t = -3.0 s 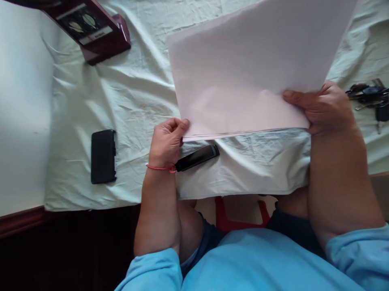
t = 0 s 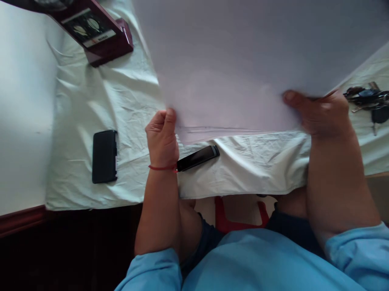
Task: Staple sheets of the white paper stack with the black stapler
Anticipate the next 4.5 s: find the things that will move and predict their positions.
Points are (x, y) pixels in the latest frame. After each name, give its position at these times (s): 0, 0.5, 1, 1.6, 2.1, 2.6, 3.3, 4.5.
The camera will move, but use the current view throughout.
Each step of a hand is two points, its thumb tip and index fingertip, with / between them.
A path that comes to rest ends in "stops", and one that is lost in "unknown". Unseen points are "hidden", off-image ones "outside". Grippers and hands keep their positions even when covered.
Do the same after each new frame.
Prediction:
white paper stack: (252, 57) (243, 69) (242, 94) (234, 101) (241, 102) (238, 75) (232, 57) (255, 81)
left hand: (169, 103)/(172, 121) (173, 112)/(167, 112) unknown
right hand: (285, 100)/(286, 82) (276, 112)/(286, 99) (269, 117)/(284, 91) (268, 106)/(275, 105) (265, 111)/(276, 107) (269, 107)/(279, 103) (283, 109)/(289, 91) (276, 110)/(285, 103)

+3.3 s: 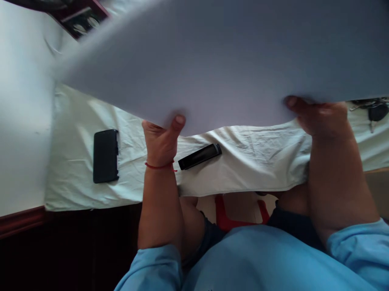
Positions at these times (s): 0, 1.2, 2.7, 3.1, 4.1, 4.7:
white paper stack: (234, 57) (256, 80) (273, 96) (273, 94) (250, 76) (246, 85)
left hand: (182, 118)/(178, 109) (201, 125)/(198, 117) (199, 138)/(206, 127) (200, 138)/(209, 131) (189, 122)/(183, 124) (194, 126)/(184, 131)
right hand: (284, 107)/(289, 90) (276, 108)/(285, 101) (290, 116)/(296, 112) (289, 116)/(292, 111) (275, 105)/(284, 95) (270, 99)/(277, 96)

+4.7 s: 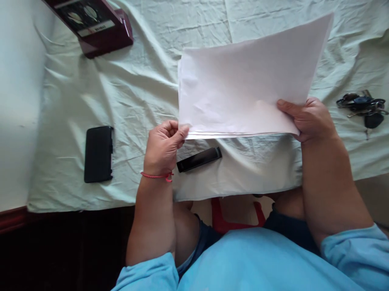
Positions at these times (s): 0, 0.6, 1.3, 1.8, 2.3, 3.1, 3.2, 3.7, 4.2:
white paper stack: (249, 87) (255, 79) stops
left hand: (195, 126)/(184, 131) (196, 119)/(181, 133) (188, 113)/(178, 129) (190, 112)/(181, 122) (182, 109)/(178, 126) (173, 110)/(172, 105) (170, 109)/(171, 106) (169, 112)/(164, 105) (179, 111)/(175, 124)
right hand: (272, 103)/(278, 100) (278, 100)/(285, 94) (278, 100)/(285, 95) (277, 101)/(283, 96) (277, 101)/(282, 97) (281, 100)/(284, 95) (282, 99)/(285, 94) (281, 103)/(283, 96) (280, 103)/(284, 96)

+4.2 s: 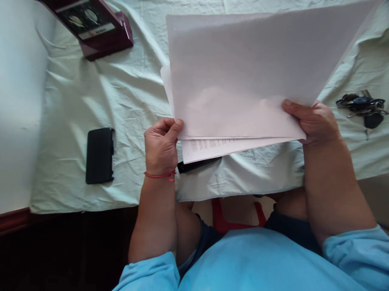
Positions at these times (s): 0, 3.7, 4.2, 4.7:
white paper stack: (255, 79) (256, 135) (248, 92) (239, 78)
left hand: (179, 113)/(176, 126) (199, 130)/(195, 119) (192, 120)/(186, 117) (196, 121)/(189, 109)

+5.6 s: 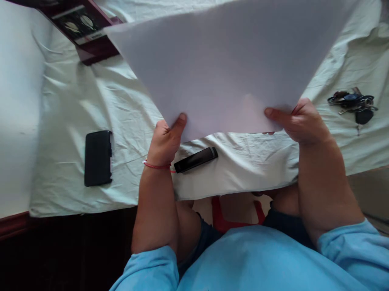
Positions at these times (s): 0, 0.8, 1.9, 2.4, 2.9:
white paper stack: (228, 71) (238, 81) (233, 93) (238, 91) (241, 93)
black stapler: (196, 160) (196, 160) (181, 150) (179, 151) (179, 153)
left hand: (186, 112)/(189, 112) (196, 131)/(194, 130) (185, 155)/(181, 147) (183, 156)/(179, 145) (173, 132)/(172, 135)
right hand: (261, 110)/(268, 119) (262, 108)/(268, 107) (256, 112)/(267, 111) (263, 113)/(272, 110) (265, 113)/(277, 112)

